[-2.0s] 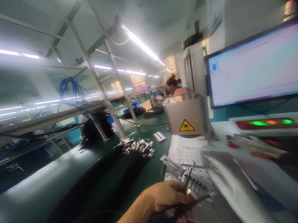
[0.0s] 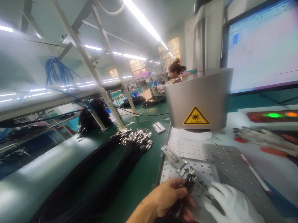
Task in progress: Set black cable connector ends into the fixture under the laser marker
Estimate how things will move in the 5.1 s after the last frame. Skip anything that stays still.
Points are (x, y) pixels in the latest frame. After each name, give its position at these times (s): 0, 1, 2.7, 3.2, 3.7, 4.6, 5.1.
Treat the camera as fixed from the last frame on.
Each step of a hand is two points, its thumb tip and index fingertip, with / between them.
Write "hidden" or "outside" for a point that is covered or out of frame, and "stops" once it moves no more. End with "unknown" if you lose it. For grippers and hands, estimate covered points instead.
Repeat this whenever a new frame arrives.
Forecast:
small bunch of black cables with metal connectors: (188, 188) (185, 181) (180, 181) (180, 181) (181, 182) (181, 183) (189, 186)
left hand: (191, 196)/(189, 190) (189, 186)/(183, 192) (187, 188)/(182, 192) (190, 189)/(187, 192) (185, 186)/(180, 195) (193, 191)/(184, 198) (195, 197)/(195, 205)

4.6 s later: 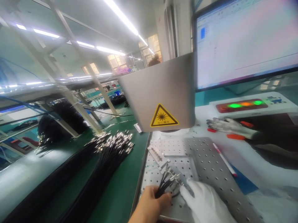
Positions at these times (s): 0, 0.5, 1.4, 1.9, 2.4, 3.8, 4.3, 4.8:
small bunch of black cables with metal connectors: (163, 187) (171, 190) (171, 191) (155, 182) (158, 183) (169, 187) (166, 182) (161, 184)
left hand: (174, 194)/(166, 203) (177, 200)/(176, 210) (175, 196)/(173, 208) (162, 178)/(159, 184) (164, 181)/(165, 189) (167, 195)/(168, 199) (169, 197)/(170, 196) (163, 179)/(160, 188)
right hand: (196, 193)/(185, 186) (190, 187)/(185, 183) (192, 189)/(184, 185) (196, 193)/(184, 186) (198, 195)/(183, 186) (188, 184)/(184, 183) (185, 183)/(182, 179) (189, 187)/(180, 183)

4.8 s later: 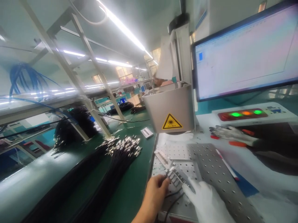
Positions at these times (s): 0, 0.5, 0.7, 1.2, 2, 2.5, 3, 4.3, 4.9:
small bunch of black cables with metal connectors: (168, 183) (168, 182) (170, 186) (171, 186) (173, 185) (175, 186) (170, 183) (173, 185) (170, 183)
left hand: (170, 179)/(168, 187) (169, 186)/(167, 190) (168, 189)/(165, 193) (168, 190)/(170, 194) (174, 190)/(172, 192) (173, 188)/(172, 190) (167, 182)/(165, 187) (170, 182)/(169, 185) (168, 179)/(166, 181)
right hand: (195, 189)/(186, 185) (195, 189)/(186, 184) (191, 186)/(187, 181) (194, 188)/(187, 182) (192, 190)/(183, 182) (186, 180)/(185, 178) (186, 177)/(183, 176) (191, 184)/(180, 181) (186, 180)/(178, 178)

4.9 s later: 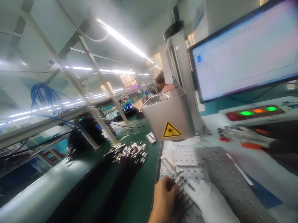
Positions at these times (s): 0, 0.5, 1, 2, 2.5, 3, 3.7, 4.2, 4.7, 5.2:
small bunch of black cables with metal connectors: (179, 192) (178, 199) (178, 200) (182, 204) (178, 201) (180, 197) (181, 197) (184, 201) stops
left hand: (176, 187)/(174, 189) (177, 181)/(173, 189) (176, 184)/(170, 189) (178, 191)/(174, 194) (170, 194)/(171, 189) (170, 189)/(177, 185) (169, 193)/(178, 184) (173, 190)/(183, 189) (178, 200)/(184, 187) (184, 207)/(191, 198)
right hand: (196, 188)/(188, 186) (204, 195)/(186, 189) (202, 194)/(189, 191) (206, 203)/(184, 186) (193, 188)/(187, 182) (190, 181)/(189, 181) (197, 190)/(184, 183) (195, 187)/(184, 185) (192, 184)/(183, 184) (201, 177)/(189, 172)

